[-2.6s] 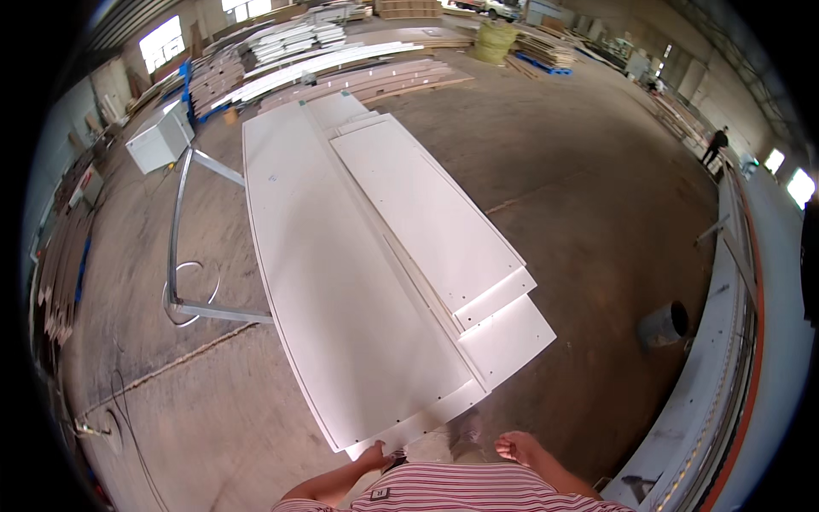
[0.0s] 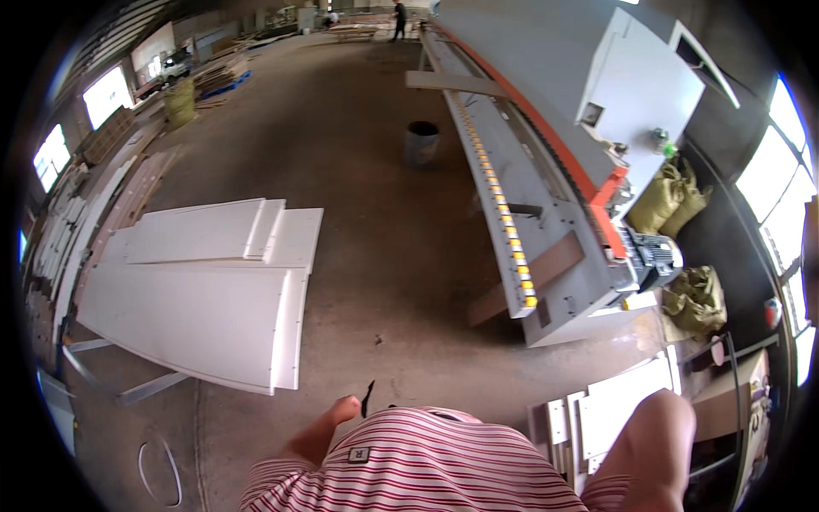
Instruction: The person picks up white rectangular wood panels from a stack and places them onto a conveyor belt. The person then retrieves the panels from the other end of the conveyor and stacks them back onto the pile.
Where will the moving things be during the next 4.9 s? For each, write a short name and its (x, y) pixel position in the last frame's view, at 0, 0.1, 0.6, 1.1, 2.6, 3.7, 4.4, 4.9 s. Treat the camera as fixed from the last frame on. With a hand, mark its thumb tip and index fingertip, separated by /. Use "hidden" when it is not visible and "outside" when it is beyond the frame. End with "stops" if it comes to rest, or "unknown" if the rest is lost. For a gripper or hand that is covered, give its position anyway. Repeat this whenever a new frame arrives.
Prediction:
large white panel with label: (454, 83) (454, 83) (454, 83) (454, 83) (454, 83) (454, 83) (454, 83) (605, 251)
left hand: (364, 406)/(361, 408) (375, 407)/(371, 407) (404, 404)/(398, 403) (421, 400)/(414, 398) (382, 415)/(376, 411) (399, 409)/(395, 409) (384, 273)/(386, 284) (417, 223)/(425, 237)

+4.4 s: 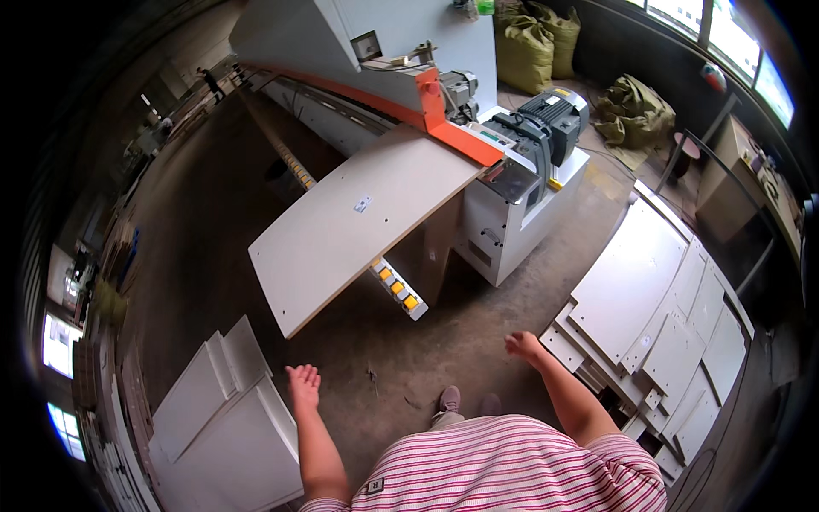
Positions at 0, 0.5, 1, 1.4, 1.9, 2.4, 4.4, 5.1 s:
large white panel with label: (358, 220) (394, 242) (491, 289) (554, 302) (592, 292) (620, 284) (630, 279) (630, 279)
left hand: (287, 368)/(303, 366) (279, 305)/(297, 306) (344, 337)/(359, 336) (457, 321)/(463, 327) (526, 337)/(526, 343) (538, 328)/(532, 335) (422, 431)/(419, 433) (438, 412)/(436, 412)
right hand: (506, 338)/(508, 344) (449, 245)/(447, 244) (549, 321)/(545, 317) (601, 324)/(594, 323) (632, 345)/(632, 348) (589, 374)/(595, 357) (547, 372)/(552, 373) (549, 364)/(551, 364)

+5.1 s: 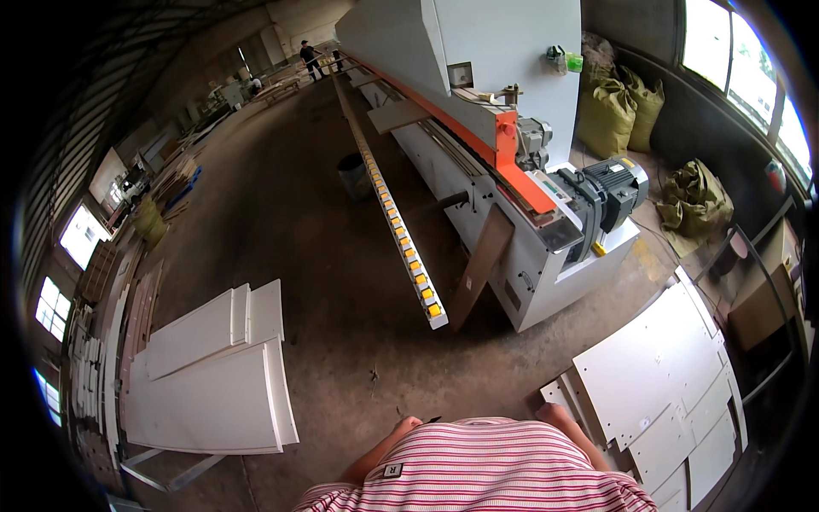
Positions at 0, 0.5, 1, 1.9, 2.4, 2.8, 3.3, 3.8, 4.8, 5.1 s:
small plain white panel: (398, 115) (398, 115) (398, 115) (398, 115) (398, 115) (398, 115) (540, 222) (636, 274) (717, 484) (714, 473)
left hand: (422, 423)/(420, 423) (410, 424)/(408, 425) (422, 429)/(420, 428) (434, 421)/(437, 426) (460, 378)/(464, 383) (466, 309)/(472, 315) (458, 263)/(459, 266) (536, 344)/(537, 339) (699, 471)/(698, 467) (708, 466)/(706, 465)
right hand: (540, 415)/(542, 416) (537, 427)/(540, 428) (532, 431)/(539, 429) (546, 436)/(547, 437) (558, 439)/(561, 440) (576, 453)/(579, 452) (567, 433)/(566, 432) (559, 327)/(557, 321) outside outside

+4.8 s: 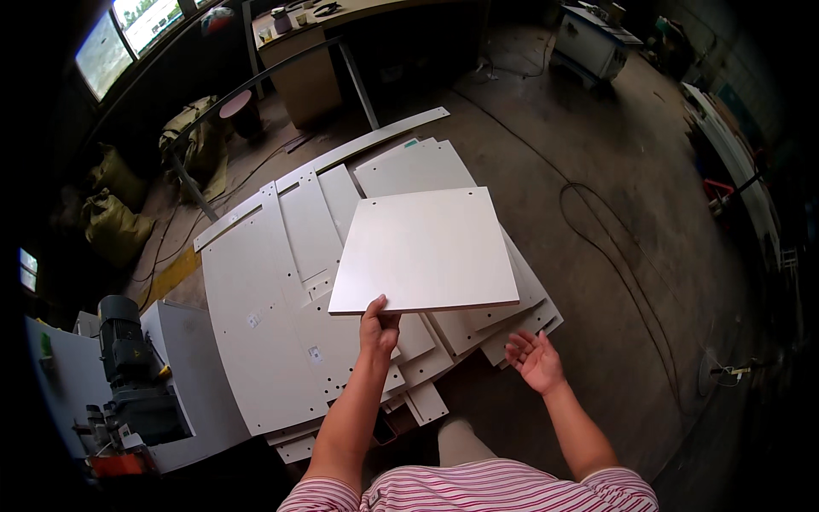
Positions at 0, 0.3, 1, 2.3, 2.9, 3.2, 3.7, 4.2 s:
small plain white panel: (425, 250) (433, 207) (415, 179) stops
small white panel with label: hidden hidden hidden hidden (170, 481) (180, 482) (267, 447) (449, 333)
left hand: (384, 297)/(382, 292) (411, 231)/(409, 232) (408, 353)/(410, 355) (257, 501)/(263, 493) outside outside outside (392, 369)/(404, 378)
right hand: (544, 331)/(523, 332) (555, 386)/(543, 388) (516, 375)/(512, 377) (409, 336)/(417, 324) (298, 462)/(300, 456) (200, 498)/(204, 491) (306, 469)/(298, 457) (515, 333)/(518, 337)

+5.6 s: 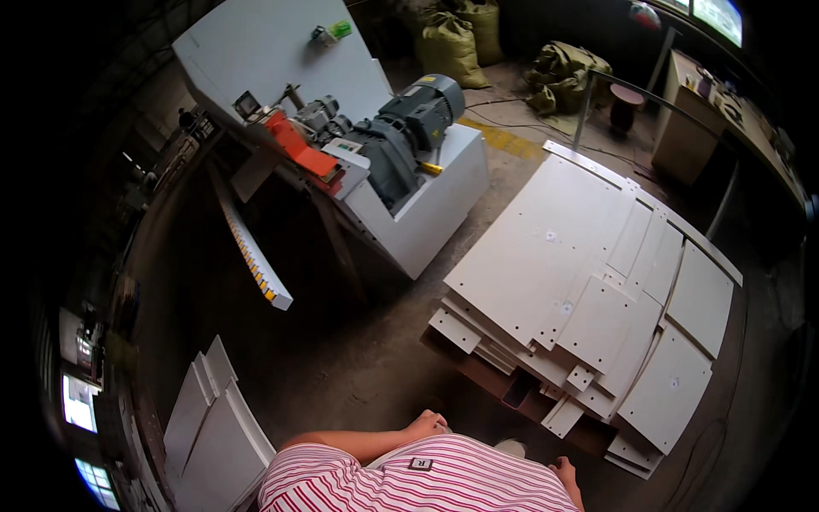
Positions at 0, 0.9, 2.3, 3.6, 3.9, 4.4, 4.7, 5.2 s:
small white panel with label: (253, 173) (253, 173) (343, 227) (688, 313) (663, 272) (639, 240) stops
left hand: (444, 430)/(443, 424) (332, 357)/(339, 358) (306, 279)/(325, 278) (650, 308)/(647, 305) (625, 270)/(623, 269) (604, 242)/(599, 248) (577, 322)/(570, 318) (394, 394)/(398, 394)
right hand: (550, 467)/(559, 460) (456, 358)/(463, 355) (346, 267)/(349, 258) (602, 469)/(596, 458) (592, 454)/(586, 447) (581, 463)/(575, 458) (574, 457)/(567, 452) (527, 429)/(525, 429)

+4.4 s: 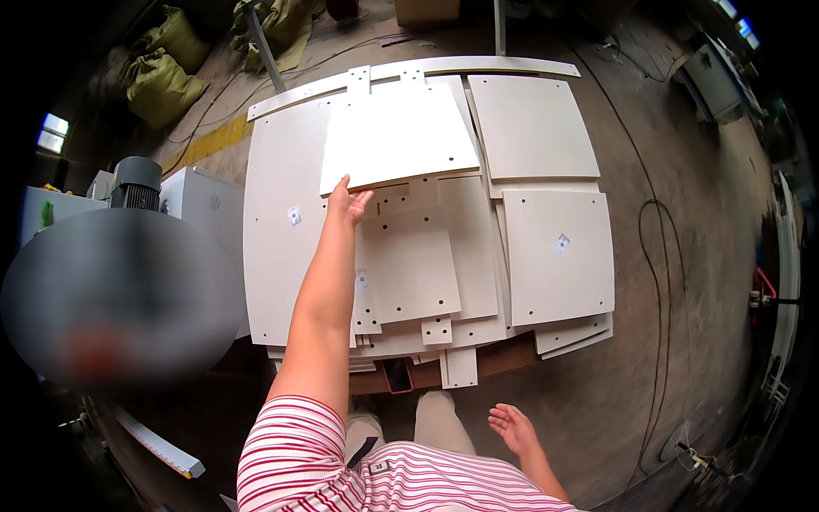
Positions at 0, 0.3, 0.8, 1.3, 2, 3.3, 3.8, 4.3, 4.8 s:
long plain white panel: (120, 487) (120, 487) (120, 487) (120, 487) (120, 487) (149, 480) (163, 488) (179, 424) (218, 284)
left hand: (346, 179)/(352, 184) (378, 297)/(374, 290) (305, 474)/(309, 468) (291, 500)/(294, 494) (286, 493)/(289, 489) outside/(226, 507) outside/(226, 500) (206, 452)/(216, 444) (270, 383)/(279, 383)
right hand: (511, 408)/(502, 407) (497, 410)/(487, 409) (428, 417)/(428, 416) (278, 439)/(279, 440) (311, 404)/(313, 402) (216, 448)/(223, 446) (208, 467)/(205, 455) (263, 382)/(264, 372) (326, 311)/(336, 284)

